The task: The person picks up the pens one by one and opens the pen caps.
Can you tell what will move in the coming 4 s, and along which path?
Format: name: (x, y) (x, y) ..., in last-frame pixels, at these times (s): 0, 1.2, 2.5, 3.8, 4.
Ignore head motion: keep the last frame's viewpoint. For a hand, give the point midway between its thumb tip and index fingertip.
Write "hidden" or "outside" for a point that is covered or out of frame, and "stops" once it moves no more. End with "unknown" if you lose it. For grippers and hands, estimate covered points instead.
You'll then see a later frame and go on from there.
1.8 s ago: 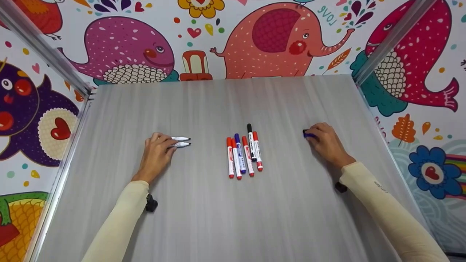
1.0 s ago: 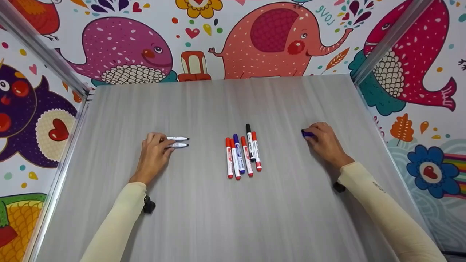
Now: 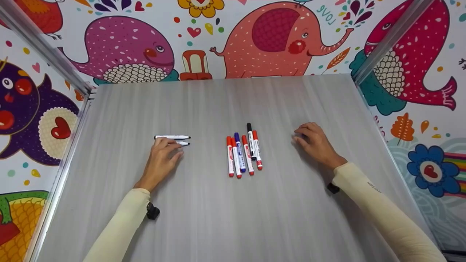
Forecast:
left hand: (182, 153) (204, 159) (228, 166) (232, 169) (232, 169)
right hand: (294, 139) (271, 144) (245, 146) (231, 147) (229, 147)

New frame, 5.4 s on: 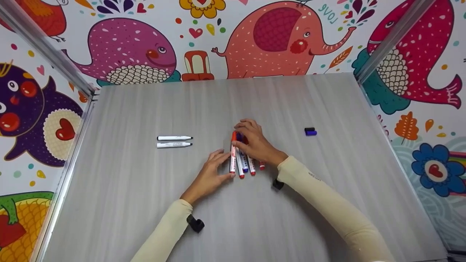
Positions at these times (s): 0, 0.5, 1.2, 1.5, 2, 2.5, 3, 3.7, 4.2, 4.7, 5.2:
white marker with red end: (233, 157) (232, 154) (235, 154) (238, 154) (241, 154) (242, 155) (243, 157) (225, 153) (221, 153) (215, 152) (208, 155)
red marker cap: (234, 136) (243, 133) (255, 151) (258, 153) (260, 154) (260, 154) (259, 156) (284, 137) (285, 140) (285, 140) (289, 143)
left hand: (233, 167) (231, 160) (238, 160) (241, 160) (246, 159) (247, 159) (247, 160) (228, 156) (221, 159) (217, 158) (208, 160)
right hand: (232, 141) (240, 138) (248, 157) (251, 160) (252, 162) (252, 161) (253, 163) (276, 145) (279, 146) (281, 146) (285, 150)

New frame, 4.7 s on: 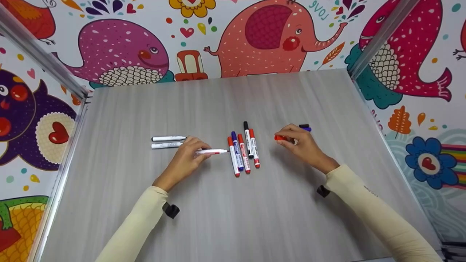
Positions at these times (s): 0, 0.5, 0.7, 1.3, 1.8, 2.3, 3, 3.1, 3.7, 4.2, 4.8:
white marker with red end: (210, 151) (203, 155) (199, 156) (187, 160) (181, 161) (176, 157) (175, 151) stops
red marker cap: (280, 138) (283, 141) (284, 141) (294, 142) (300, 143) (304, 140) (306, 137) (306, 136) stops
left hand: (211, 157) (202, 160) (198, 161) (186, 164) (180, 165) (176, 161) (172, 155) stops
right hand: (275, 144) (280, 147) (282, 148) (291, 149) (298, 148) (303, 146) (304, 142) (304, 141) stops

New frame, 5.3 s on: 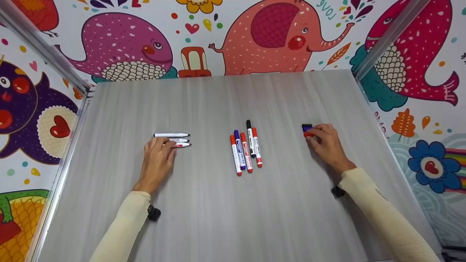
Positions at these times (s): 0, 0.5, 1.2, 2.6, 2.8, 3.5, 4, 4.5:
left hand: (175, 150) (188, 156) (208, 162) (235, 171) (237, 170) (239, 168) stops
right hand: (307, 139) (299, 138) (280, 138) (249, 142) (245, 144) (235, 144) (232, 144) (231, 144)

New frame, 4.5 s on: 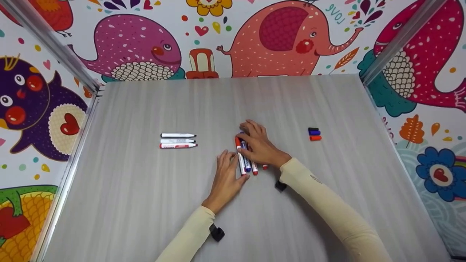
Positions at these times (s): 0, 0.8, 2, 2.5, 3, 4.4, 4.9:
white marker with red end: (242, 161) (234, 151) (244, 151) (245, 151) (245, 152) (249, 156) (250, 157)
red marker cap: (237, 141) (248, 138) (260, 151) (261, 150) (260, 150) (260, 154) (259, 155)
left hand: (244, 168) (231, 157) (245, 155) (248, 155) (252, 156) (254, 159) (253, 160)
right hand: (237, 146) (245, 142) (255, 157) (254, 156) (253, 156) (254, 159) (255, 161)

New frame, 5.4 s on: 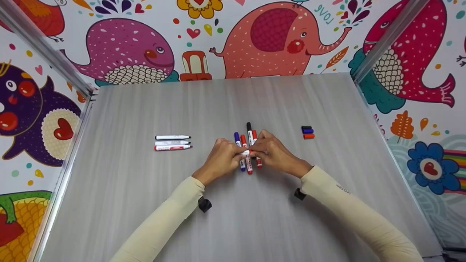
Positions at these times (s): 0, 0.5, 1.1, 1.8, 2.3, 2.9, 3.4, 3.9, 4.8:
white marker with red end: (244, 153) (244, 152) (246, 152) (228, 150) (222, 151) (212, 153) (198, 156) (188, 156) (184, 157)
red marker cap: hidden hidden hidden (275, 138) (280, 140) (289, 143) (298, 145) (301, 144) (308, 141)
left hand: (247, 156) (247, 154) (248, 155) (231, 156) (225, 156) (213, 158) (197, 159) (187, 160) (182, 159)
right hand: (247, 156) (247, 154) (252, 153) (271, 143) (277, 146) (286, 149) (295, 150) (299, 149) (306, 146)

